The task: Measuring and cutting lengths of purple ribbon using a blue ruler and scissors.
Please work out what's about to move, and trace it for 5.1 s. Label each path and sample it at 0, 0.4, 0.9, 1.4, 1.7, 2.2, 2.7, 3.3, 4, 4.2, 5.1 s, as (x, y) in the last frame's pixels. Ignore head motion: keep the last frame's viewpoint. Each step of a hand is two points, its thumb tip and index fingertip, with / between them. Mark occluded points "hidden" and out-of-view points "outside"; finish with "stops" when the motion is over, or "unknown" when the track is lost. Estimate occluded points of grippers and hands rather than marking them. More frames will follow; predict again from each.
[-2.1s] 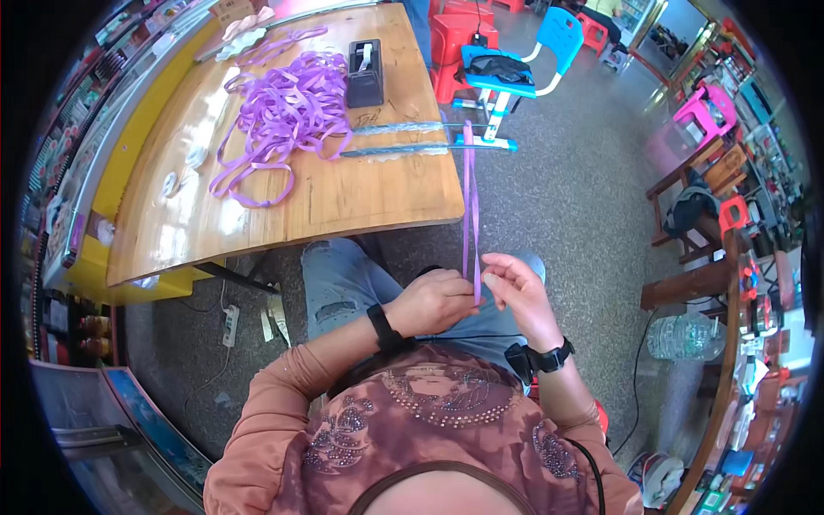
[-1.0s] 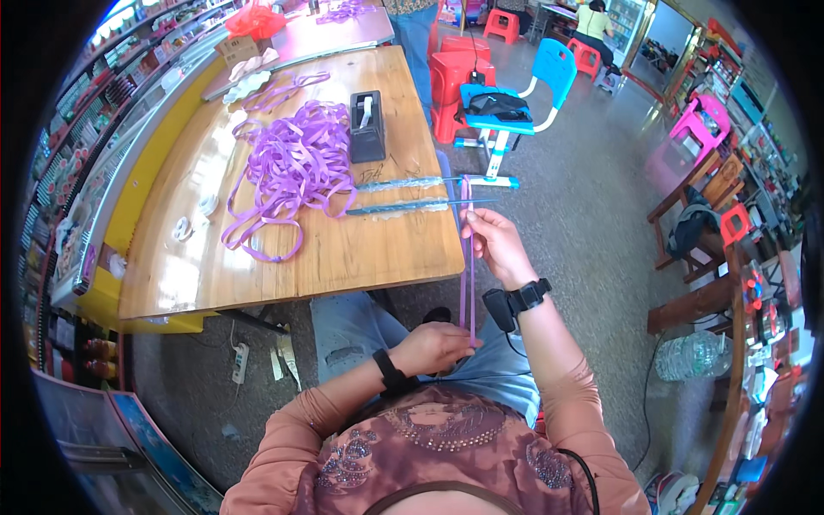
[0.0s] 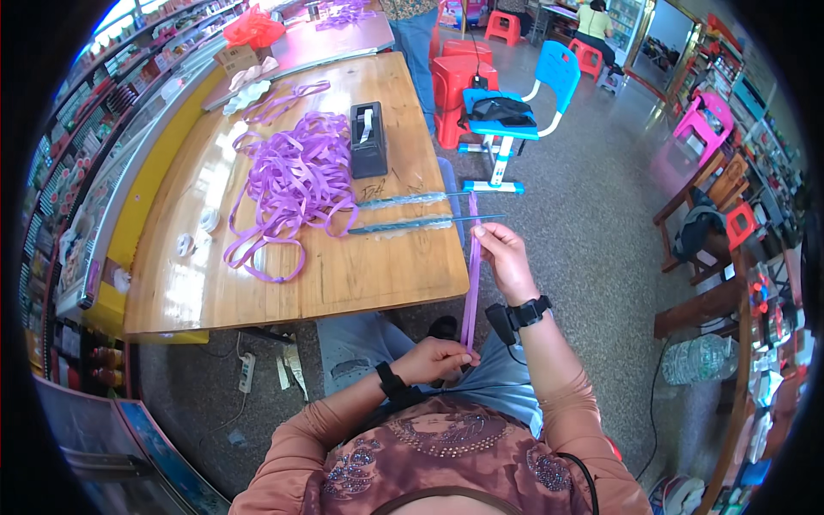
purple ribbon loop: (474, 273) (469, 273) (470, 273) (471, 268) (495, 261) (500, 324) (500, 321) (474, 353) (474, 353) (474, 357) (473, 383)
left hand: (466, 358)/(476, 358) (470, 360)/(476, 363) (471, 361)/(478, 361) (470, 355)/(476, 352) (462, 344)/(473, 319) (484, 335)/(488, 295) (491, 338)/(497, 340) (468, 339)/(473, 339) (465, 322)/(463, 345) (468, 323)/(463, 346) (468, 355)/(451, 379)
right hand: (481, 229)/(474, 231) (475, 230)/(461, 237) (474, 229)/(465, 228) (478, 222)/(475, 221) (515, 196)/(511, 196) (517, 327)/(509, 322) (515, 324)/(510, 312) (478, 331)/(475, 328) (475, 325)/(476, 323) (476, 327)/(477, 327) (476, 366)/(480, 361)

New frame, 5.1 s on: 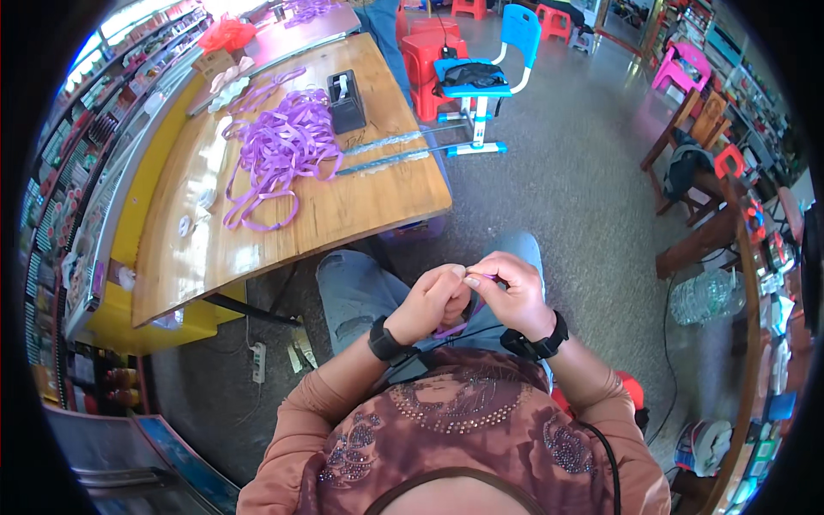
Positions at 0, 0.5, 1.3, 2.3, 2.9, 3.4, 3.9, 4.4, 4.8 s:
purple ribbon loop: (471, 299) (459, 311) (468, 266) (471, 150) (444, 163) (449, 194) (450, 203) stops
left hand: (461, 270)/(449, 298) (459, 267)/(458, 278) (467, 248)/(479, 254) (474, 174)/(472, 163) (448, 183)/(450, 186) (452, 220)/(455, 223) (448, 230)/(454, 228) (457, 270)/(460, 268) (460, 277)/(463, 273)
right hand: (470, 280)/(473, 274) (475, 274)/(477, 270) (497, 264)/(496, 258) (473, 127)/(463, 117) (438, 163)/(431, 162) (457, 238)/(452, 245) (463, 269)/(459, 278) (463, 277)/(459, 287) (463, 279)/(457, 285)

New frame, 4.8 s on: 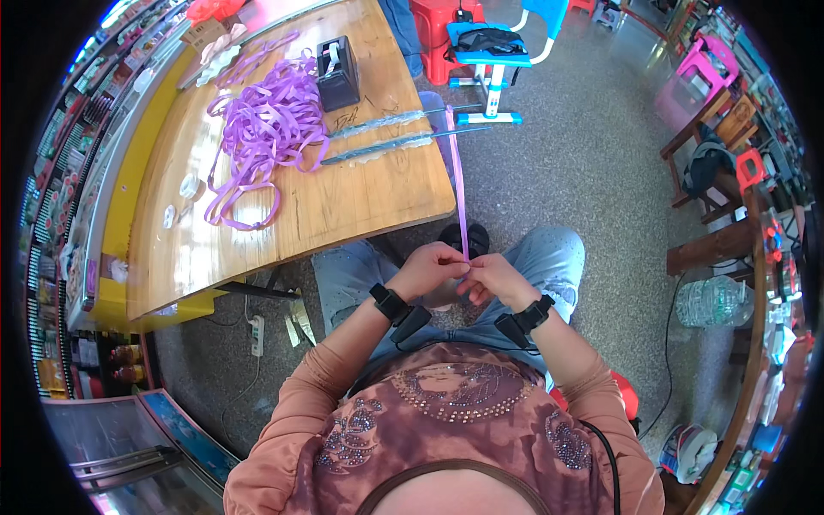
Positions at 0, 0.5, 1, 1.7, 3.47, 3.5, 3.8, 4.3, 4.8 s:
purple ribbon loop: (458, 189) (459, 180) (459, 189) (472, 191) (463, 188) (462, 188) (460, 188) (507, 178) (487, 223)
left hand: (463, 271)/(467, 266) (469, 252)/(463, 251) (471, 258)/(466, 256) (467, 264)/(464, 263) (462, 276)/(463, 266) (463, 276)/(463, 267) (464, 277)/(465, 268) (474, 236)/(473, 204) (476, 230)/(480, 231)
right hand: (465, 272)/(459, 277) (482, 235)/(477, 233) (464, 197)/(455, 201) (489, 220)/(495, 226) (472, 171)/(478, 158) (468, 161)/(474, 148) (469, 122)/(467, 120) (520, 170)/(505, 175) (491, 225)/(485, 224)

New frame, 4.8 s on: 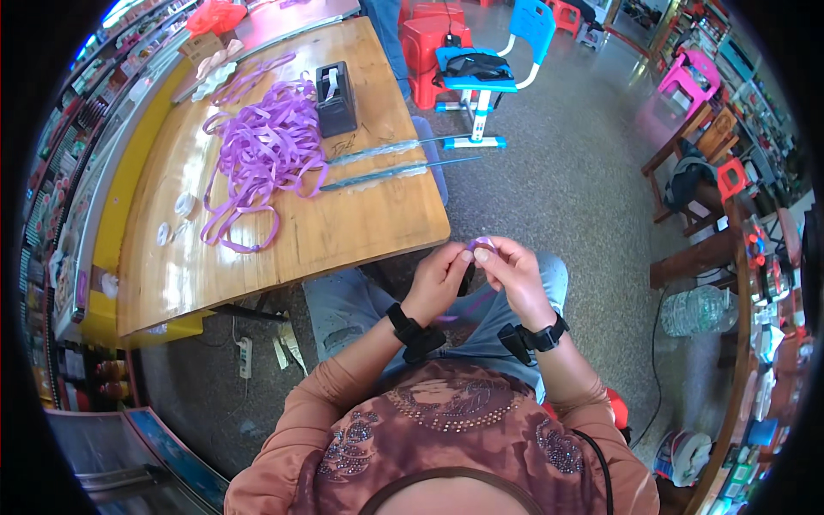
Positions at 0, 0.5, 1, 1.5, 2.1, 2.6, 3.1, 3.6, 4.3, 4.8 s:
purple ribbon loop: (478, 247) (482, 260) (485, 263) (482, 281) (487, 271) (490, 277) (480, 248) (473, 243) (480, 155) (455, 169)
left hand: (467, 254)/(470, 255) (468, 264)/(468, 258) (472, 266)/(473, 280) (476, 259)/(471, 281) (476, 260)/(472, 282) (480, 264)/(479, 284) (471, 259)/(479, 271) (475, 245)/(483, 249) (481, 187)/(487, 186) (457, 190)/(466, 192)
right hand: (482, 249)/(476, 249) (477, 252)/(478, 260) (478, 257)/(476, 262) (484, 266)/(486, 262) (484, 265)/(487, 259) (487, 276)/(489, 267) (493, 249)/(497, 247) (482, 245)/(479, 220) (484, 130)/(473, 120) (447, 166)/(444, 162)

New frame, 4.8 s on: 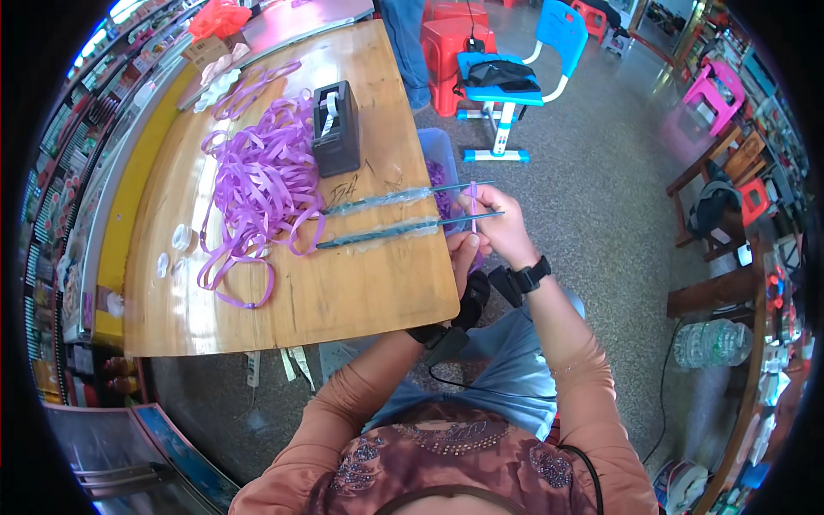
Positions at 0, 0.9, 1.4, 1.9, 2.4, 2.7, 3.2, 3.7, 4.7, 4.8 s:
purple ribbon loop: (472, 211) (474, 239) (472, 249) (468, 254) (471, 262) (470, 260) (471, 256) (471, 254) (471, 265) (470, 266)
left hand: (473, 239)/(484, 239) (481, 308)/(492, 311) (475, 332)/(485, 333) (467, 324)/(480, 322) (466, 324)/(477, 317) (470, 348)/(473, 341) (479, 342)/(469, 334) (474, 337)/(473, 330) (473, 283)/(477, 280) (475, 262)/(476, 261)
right hand: (464, 205)/(461, 200) (476, 252)/(471, 250) (481, 277)/(479, 276) (474, 319)/(470, 324) (471, 340)/(470, 345) (471, 342)/(469, 345) (475, 338)/(471, 341) (474, 339)/(472, 345) (471, 345)/(469, 349) (467, 345)/(468, 350)

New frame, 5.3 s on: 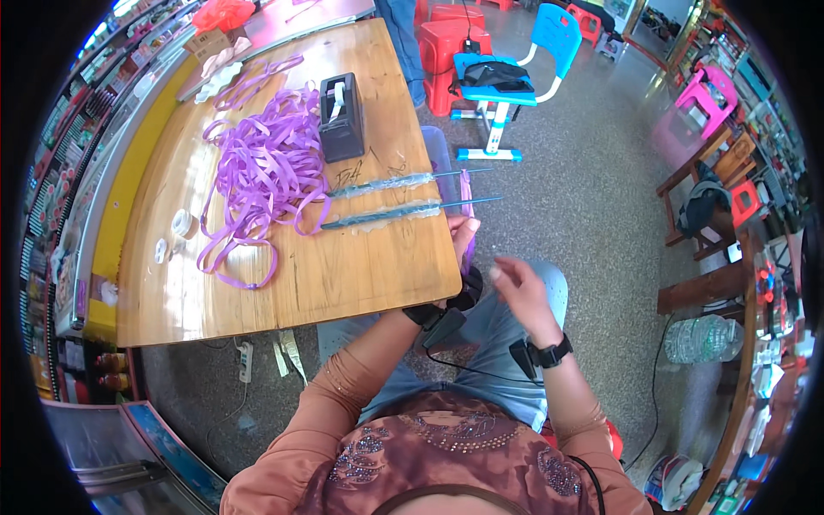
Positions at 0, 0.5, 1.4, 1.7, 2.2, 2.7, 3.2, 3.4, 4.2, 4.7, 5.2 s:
purple ribbon loop: (467, 216) (461, 206) (465, 204) (463, 201) (461, 201) (461, 200) (463, 199) (462, 199) (463, 247) (469, 276) (482, 273)
left hand: (473, 224)/(471, 225) (464, 225)/(460, 227) (469, 233)/(465, 226) (468, 230)/(463, 226) (467, 229)/(463, 225) (467, 232)/(460, 228) (471, 230)/(467, 225) (469, 232)/(464, 228) (464, 316)/(464, 317) (468, 377)/(467, 369) (492, 377)/(495, 369)
right hand: (491, 275)/(492, 269) (463, 216)/(459, 213) (465, 185)/(452, 191) (468, 186)/(451, 195) (469, 186)/(456, 191) (468, 183)/(452, 188) (476, 180)/(452, 192) (468, 190)/(453, 196) (464, 201)/(454, 198) (468, 197)/(459, 200) (468, 192)/(463, 184)

